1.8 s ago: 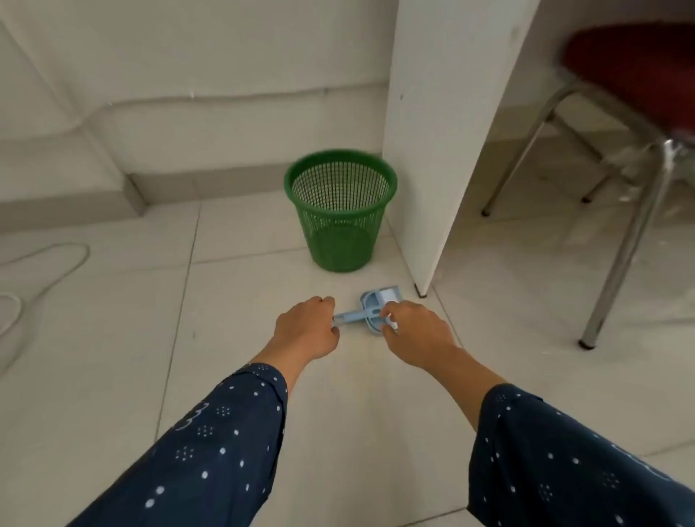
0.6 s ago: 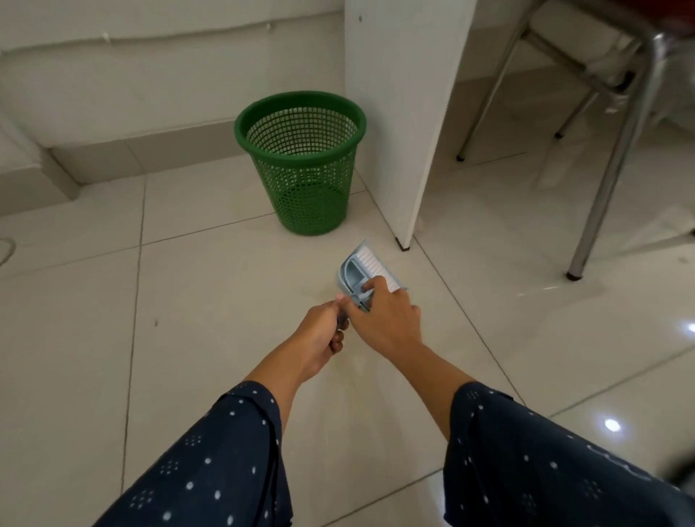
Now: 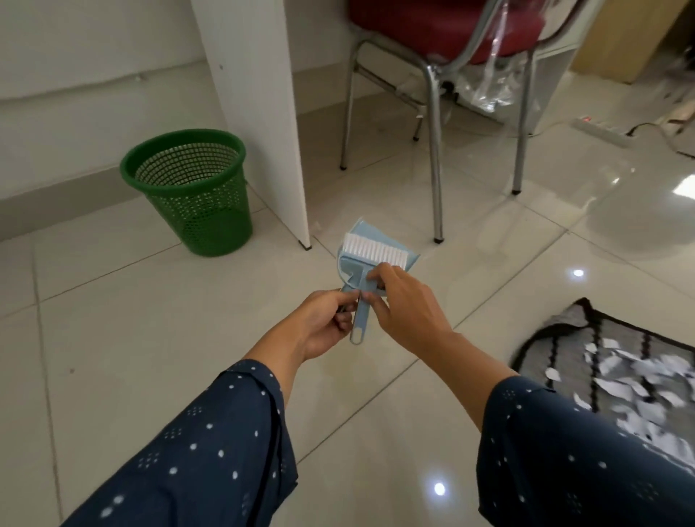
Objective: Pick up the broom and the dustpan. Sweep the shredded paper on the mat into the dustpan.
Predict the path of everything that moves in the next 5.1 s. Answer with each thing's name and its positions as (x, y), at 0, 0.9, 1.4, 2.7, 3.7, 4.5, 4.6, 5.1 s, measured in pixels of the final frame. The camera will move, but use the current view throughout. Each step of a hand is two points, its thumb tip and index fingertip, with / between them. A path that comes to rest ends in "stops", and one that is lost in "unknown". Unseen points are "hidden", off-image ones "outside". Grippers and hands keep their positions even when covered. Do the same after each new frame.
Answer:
light blue dustpan: (376, 248) (630, 433) (592, 412) (601, 417) (624, 436) (615, 425) (620, 424) (657, 438)
small blue hand broom: (370, 264) (683, 425) (650, 348) (663, 346) outside (678, 408) outside outside
bunch of shredded white paper: (646, 397) (646, 397) (646, 397) (635, 428) (634, 437) (585, 419) (588, 417) (613, 427)
left hand: (356, 299)/(365, 298) (570, 420)/(574, 439) (545, 388)/(538, 411) (555, 393)/(542, 412) (586, 412)/(562, 422) (581, 405)/(560, 414) (584, 404)/(564, 414) (611, 415)/(596, 434)
right hand: (365, 292)/(371, 281) outside (677, 349)/(659, 345) (690, 352)/(670, 347) outside outside/(694, 386) outside outside

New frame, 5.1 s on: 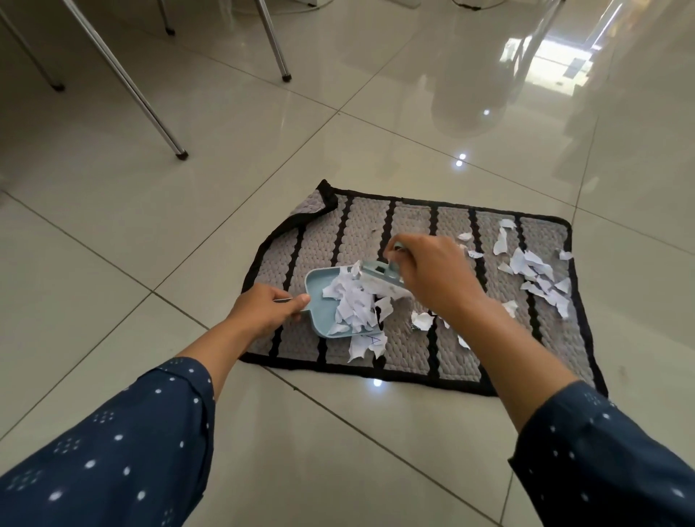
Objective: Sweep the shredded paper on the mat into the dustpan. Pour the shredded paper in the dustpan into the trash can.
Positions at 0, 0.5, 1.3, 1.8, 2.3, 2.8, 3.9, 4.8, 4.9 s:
light blue dustpan: (337, 302) (334, 312) (332, 314) (326, 326) (330, 327) (322, 308) outside outside outside
small blue hand broom: (386, 276) (390, 283) (396, 288) (410, 303) (379, 314) (349, 291) outside outside outside
bunch of shredded white paper: (354, 300) (348, 308) (343, 308) (341, 316) (345, 317) (337, 304) (76, 199) outside outside
left hand: (310, 294)/(300, 317) (309, 302)/(300, 321) (308, 306)/(299, 331) (302, 315)/(287, 341) (300, 318)/(282, 340) (294, 302)/(282, 329) outside outside outside
right hand: (403, 245)/(396, 250) (402, 257)/(397, 266) (408, 254)/(404, 263) (430, 267)/(425, 280) (383, 281)/(384, 295) (352, 247)/(356, 263) outside outside outside

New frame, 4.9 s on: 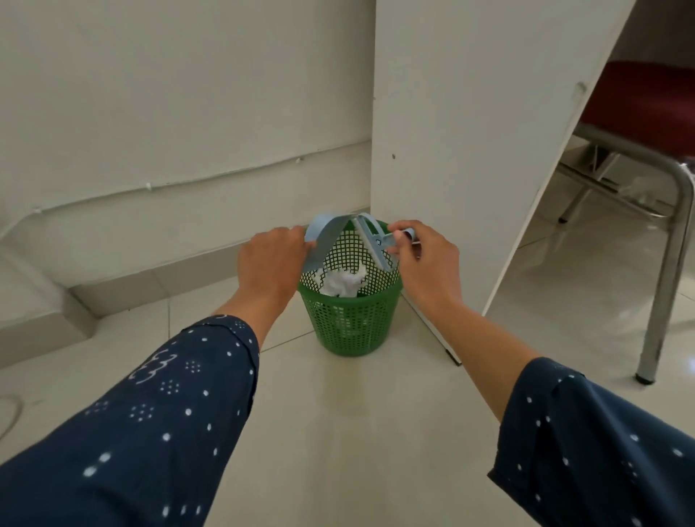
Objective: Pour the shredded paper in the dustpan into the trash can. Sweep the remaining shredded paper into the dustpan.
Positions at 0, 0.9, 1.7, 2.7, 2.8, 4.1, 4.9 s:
light blue dustpan: (324, 238) outside outside outside outside outside outside
small blue hand broom: (375, 241) outside outside hidden hidden outside hidden
left hand: (310, 235)/(293, 242) outside/(668, 511) outside outside outside outside outside
right hand: (400, 232)/(389, 230) outside outside unknown

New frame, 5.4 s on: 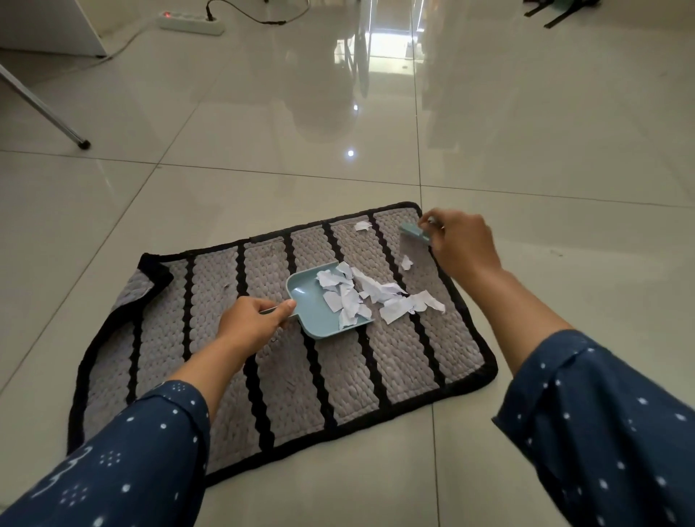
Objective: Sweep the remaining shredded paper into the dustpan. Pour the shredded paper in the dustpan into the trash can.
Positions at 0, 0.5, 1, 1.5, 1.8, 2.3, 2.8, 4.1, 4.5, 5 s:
light blue dustpan: (326, 300) (327, 299) (333, 303) (340, 310) (341, 310) (304, 294) (63, 315) hidden hidden hidden
small blue hand broom: (415, 235) (366, 213) (429, 268) (407, 274) (373, 293) (342, 271) (98, 268) hidden hidden hidden
bunch of shredded white paper: (371, 296) (370, 295) (373, 300) (368, 303) (349, 305) (320, 286) (144, 284) outside outside outside
left hand: (294, 296)/(289, 325) (293, 293)/(289, 320) (300, 296)/(293, 324) (307, 303)/(298, 332) (305, 304)/(299, 333) (257, 297)/(253, 333) outside unknown
right hand: (425, 223)/(421, 227) (380, 216)/(371, 214) (431, 242)/(425, 249) (403, 257)/(405, 277) (377, 252)/(383, 272) (338, 216)/(340, 234) outside/(14, 213) unknown

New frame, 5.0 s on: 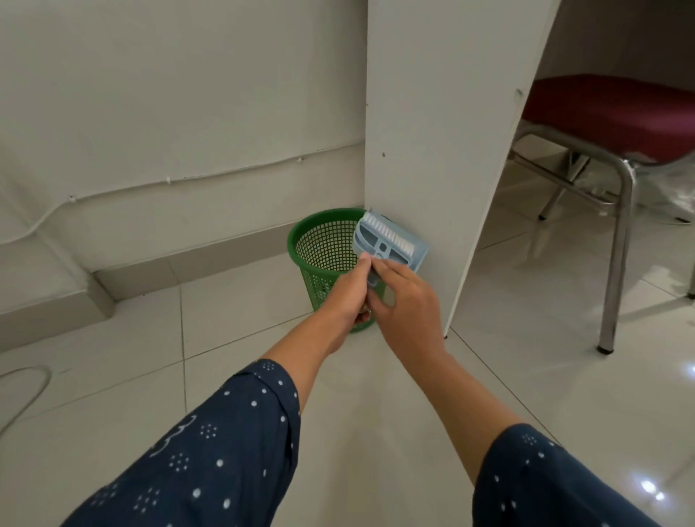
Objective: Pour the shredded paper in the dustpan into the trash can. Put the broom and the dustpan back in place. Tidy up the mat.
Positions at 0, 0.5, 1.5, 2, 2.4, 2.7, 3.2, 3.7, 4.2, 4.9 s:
light blue dustpan: (393, 246) (438, 283) (442, 301) (413, 353) (401, 348) (404, 349) (404, 349) hidden hidden hidden
small blue hand broom: (386, 242) (439, 280) (437, 304) (410, 353) (398, 349) (400, 347) (400, 347) hidden hidden hidden
left hand: (370, 254)/(396, 272) (416, 313)/(433, 326) (406, 331)/(417, 342) (380, 366)/(381, 369) (372, 358)/(365, 353) (424, 374)/(421, 357) outside outside outside outside
right hand: (366, 287)/(372, 259) (458, 299)/(490, 296) (411, 322)/(418, 321) (418, 376)/(424, 372) (418, 380)/(425, 368) (462, 393)/(468, 374) outside outside outside outside

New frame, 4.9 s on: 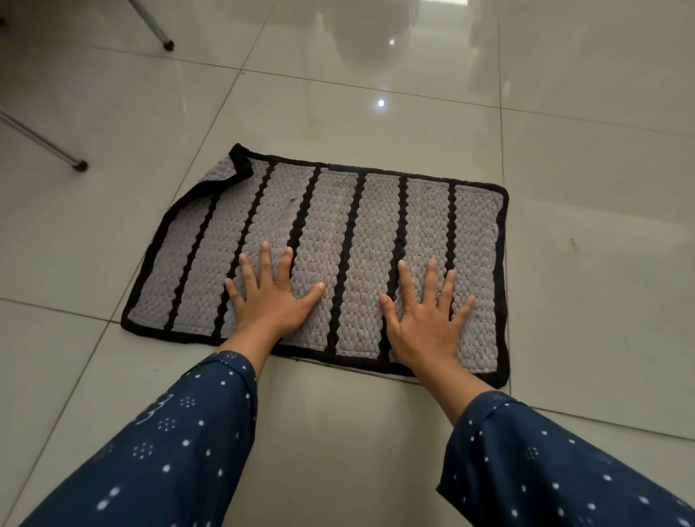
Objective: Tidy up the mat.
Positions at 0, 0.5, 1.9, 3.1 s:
gray mat with black stripes: (328, 263) (334, 267) (352, 254) (344, 251)
left hand: (324, 286)/(288, 249) (324, 287)/(290, 248) (267, 182)/(228, 151) (257, 214)/(238, 191)
right hand: (386, 297)/(408, 263) (386, 301)/(409, 267) (280, 223)/(283, 197) (279, 225)/(281, 198)

